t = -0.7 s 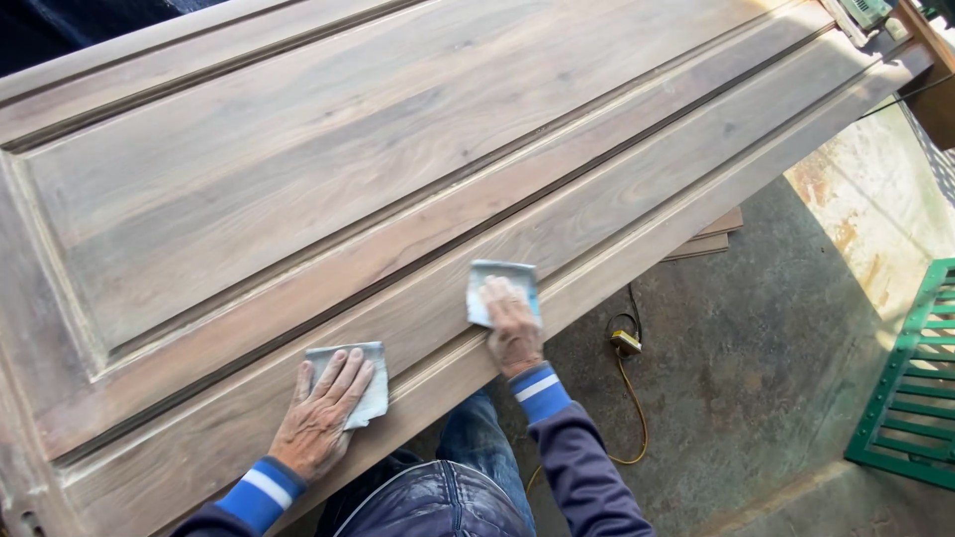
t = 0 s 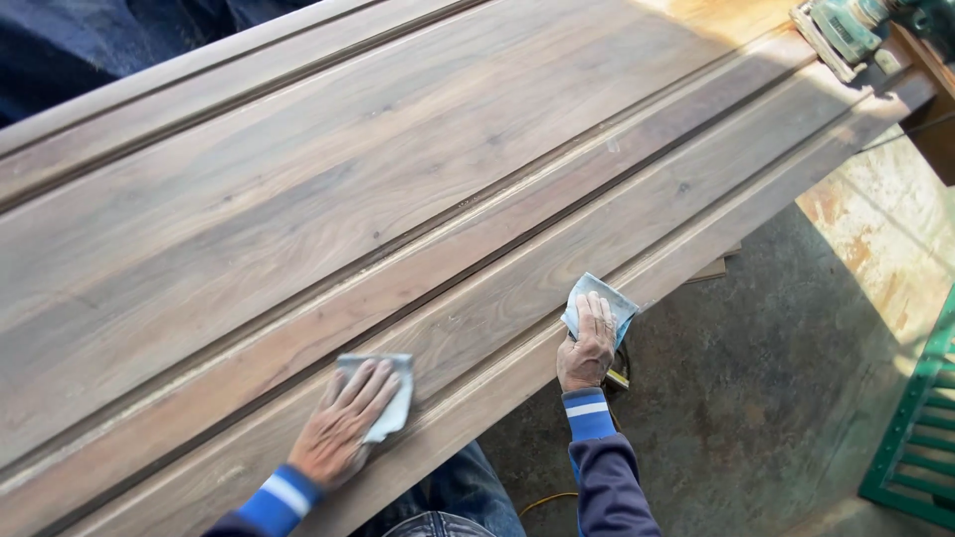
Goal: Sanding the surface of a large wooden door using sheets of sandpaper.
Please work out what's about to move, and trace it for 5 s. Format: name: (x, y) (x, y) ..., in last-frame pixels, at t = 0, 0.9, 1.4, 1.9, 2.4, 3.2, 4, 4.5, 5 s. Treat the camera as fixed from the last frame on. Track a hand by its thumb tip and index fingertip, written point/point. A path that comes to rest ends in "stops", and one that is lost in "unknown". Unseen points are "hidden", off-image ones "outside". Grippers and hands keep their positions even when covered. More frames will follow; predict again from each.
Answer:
folded gray sandpaper sheet: (376, 394) (661, 204) (618, 251) (540, 289) (513, 303) (517, 302) (513, 302) (519, 299) (741, 169)
folded gray and blue sandpaper sheet: (600, 310) (736, 176) (732, 179) (660, 208) (716, 157) (644, 258) (738, 189) (639, 227) (794, 128)
left hand: (378, 434)/(396, 375) (657, 236)/(677, 194) (618, 279)/(634, 239) (551, 325)/(554, 279) (527, 340)/(530, 295) (531, 334)/(533, 292) (525, 335)/(530, 295) (532, 338)/(536, 292) (748, 191)/(755, 160)
right hand: (575, 323)/(582, 297) (717, 194)/(716, 166) (713, 197)/(711, 170) (654, 228)/(646, 207) (696, 172)/(696, 148) (634, 254)/(631, 234) (715, 201)/(717, 186) (636, 240)/(620, 222) (782, 145)/(773, 125)

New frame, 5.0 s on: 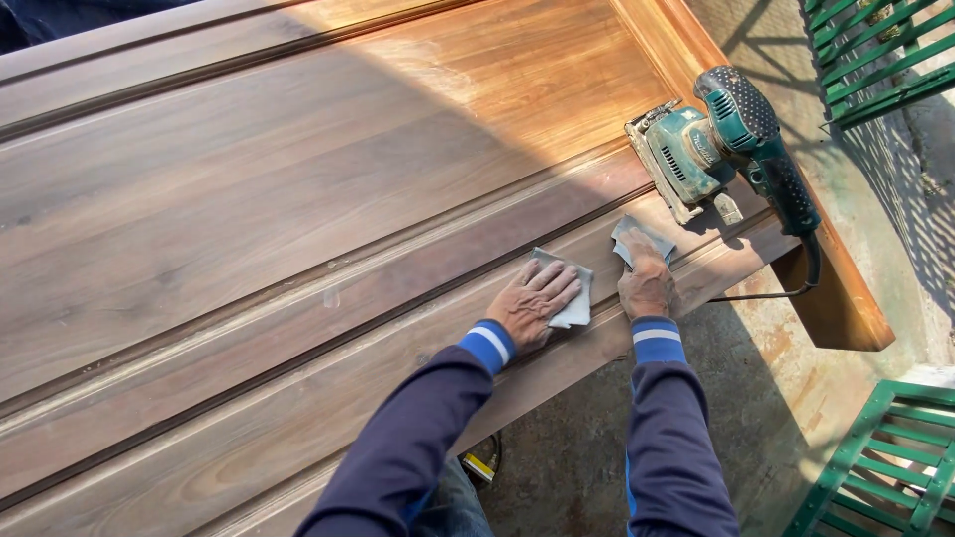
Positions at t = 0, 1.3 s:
folded gray sandpaper sheet: (561, 288) (279, 463)
folded gray and blue sandpaper sheet: (643, 243) (432, 418)
left hand: (564, 319)/(580, 280) (284, 494)/(273, 440)
right hand: (630, 259)/(622, 232) (493, 439)/(502, 392)

